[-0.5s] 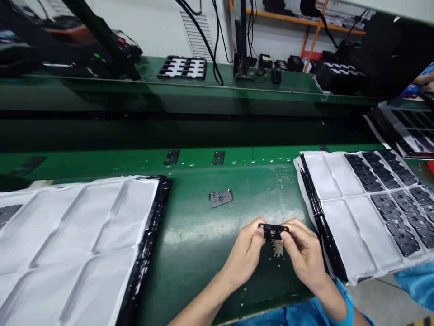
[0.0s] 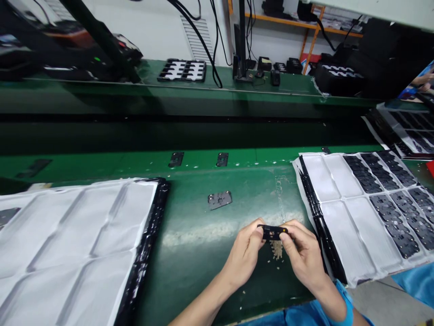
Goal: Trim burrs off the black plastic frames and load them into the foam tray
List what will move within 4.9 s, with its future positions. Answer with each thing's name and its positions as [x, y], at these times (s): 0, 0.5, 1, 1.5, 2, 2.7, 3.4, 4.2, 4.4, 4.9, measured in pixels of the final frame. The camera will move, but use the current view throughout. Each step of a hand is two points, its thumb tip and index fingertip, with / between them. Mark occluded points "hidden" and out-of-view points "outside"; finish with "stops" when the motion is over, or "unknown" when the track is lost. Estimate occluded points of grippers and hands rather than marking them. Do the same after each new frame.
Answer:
black plastic frame: [273, 233] [274, 233] [273, 231] [271, 231] [275, 226] [274, 233] [269, 236] [266, 237] stops
left hand: [264, 223]/[262, 243] [265, 226]/[264, 245] [266, 229]/[265, 245] [263, 226]/[263, 243] [266, 231]/[269, 231] [270, 235]/[270, 249] [262, 231]/[267, 249] [261, 230]/[263, 247] [260, 229]/[261, 247] [259, 232]/[262, 251]
right hand: [283, 233]/[276, 240] [284, 233]/[276, 237] [284, 232]/[276, 235] [282, 233]/[274, 237] [286, 227]/[279, 232] [287, 225]/[280, 233] [280, 227]/[275, 232] [278, 230]/[271, 234] [278, 232]/[270, 235] [278, 234]/[270, 235]

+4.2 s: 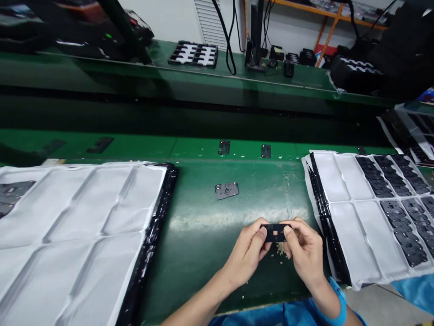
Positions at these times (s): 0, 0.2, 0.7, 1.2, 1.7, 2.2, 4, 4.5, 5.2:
black plastic frame: [275, 233] [275, 233] [275, 235] [273, 237] [270, 243] [228, 213] [231, 198] stops
black plastic frame: [224, 148] [224, 148] [224, 148] [224, 148] [224, 148] [224, 148] [342, 254] [320, 238] [316, 234]
left hand: [269, 225]/[269, 242] [268, 224]/[268, 241] [267, 227]/[268, 246] [266, 233]/[265, 253] [261, 238]/[260, 261] [222, 208]/[226, 212] unknown
right hand: [287, 227]/[279, 230] [286, 228]/[278, 231] [286, 231]/[277, 231] [283, 230]/[275, 231] [277, 227]/[278, 241] [257, 238]/[254, 228] [285, 235]/[272, 237] [285, 230]/[274, 237] [282, 228]/[272, 234]

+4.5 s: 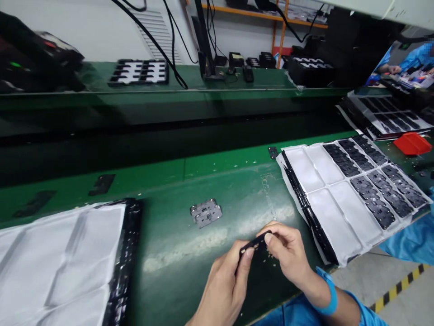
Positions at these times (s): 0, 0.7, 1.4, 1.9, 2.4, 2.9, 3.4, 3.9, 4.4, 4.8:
black plastic frame: [255, 243] [259, 238] [255, 235] [242, 238] [241, 241] [237, 239] [234, 241] [236, 241] [231, 237] [224, 242]
left hand: [251, 252]/[255, 262] [249, 251]/[253, 256] [250, 245]/[252, 257] [244, 236]/[246, 257] [243, 236]/[244, 254] [242, 233]/[242, 253] [241, 235]/[241, 255] [246, 241]/[244, 261] [246, 240]/[252, 249] [242, 233]/[253, 235]
right hand: [263, 235]/[255, 244] [261, 233]/[253, 242] [265, 238]/[254, 237] [267, 234]/[258, 243] [267, 235]/[256, 243] [266, 235]/[254, 240] [266, 235]/[255, 241] [267, 234]/[257, 238] [267, 231]/[257, 236] [264, 233]/[254, 240]

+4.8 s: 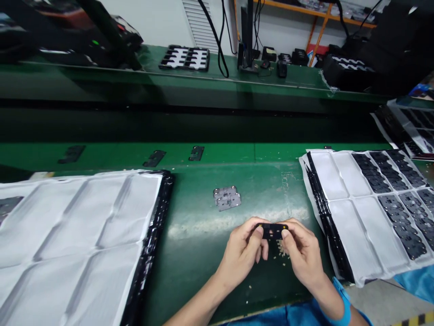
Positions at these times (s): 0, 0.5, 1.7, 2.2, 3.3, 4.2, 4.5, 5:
black plastic frame: [273, 231] [270, 234] [270, 242] [269, 241] [261, 244] [222, 223] [229, 207] [231, 208]
left hand: [263, 225]/[271, 230] [262, 228]/[269, 238] [265, 233]/[269, 251] [264, 236]/[270, 250] [255, 240]/[262, 249] [214, 223]/[217, 224] [222, 205]/[224, 207] [238, 156]/[229, 157]
right hand: [284, 230]/[273, 234] [281, 234]/[270, 237] [282, 233]/[271, 239] [280, 231]/[270, 237] [270, 235]/[260, 241] [279, 241]/[266, 232] [285, 245]/[264, 236] [283, 244]/[265, 237]

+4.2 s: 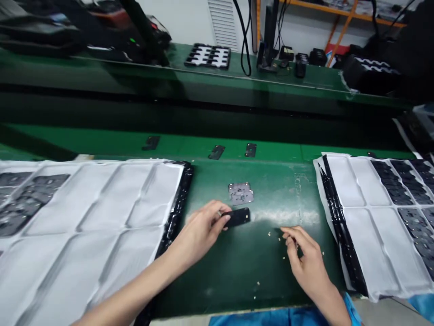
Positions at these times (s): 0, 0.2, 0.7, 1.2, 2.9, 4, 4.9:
black plastic frame: [235, 217] [242, 202] stops
black plastic frame: [250, 149] [250, 149] [250, 149] [286, 175] [297, 231] [288, 234] [286, 232]
left hand: [229, 216]/[231, 218] [236, 200]/[238, 202] [253, 154]/[244, 154] [285, 180]/[278, 184] [287, 239]/[281, 241] [272, 230]/[271, 246] [269, 226]/[268, 241]
right hand: [290, 241]/[277, 231] [295, 246]/[275, 235] [293, 244]/[276, 236] [300, 230]/[297, 215] [296, 233]/[287, 228] [295, 234]/[287, 239] [292, 235]/[286, 240]

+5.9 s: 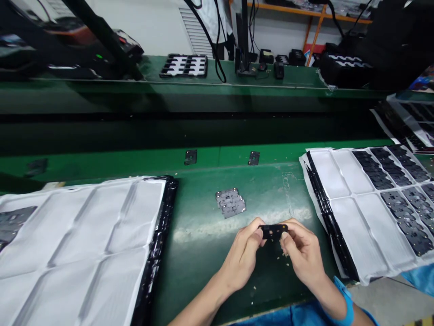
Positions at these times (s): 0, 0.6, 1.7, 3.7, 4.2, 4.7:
black plastic frame: [273, 232] [275, 232] [272, 238] [262, 237] [273, 226] [271, 233]
right hand: [283, 232]/[273, 237] [284, 231]/[274, 236] [283, 240]/[273, 244] [279, 242]/[275, 250] [270, 235]/[269, 233] [283, 237]/[276, 247]

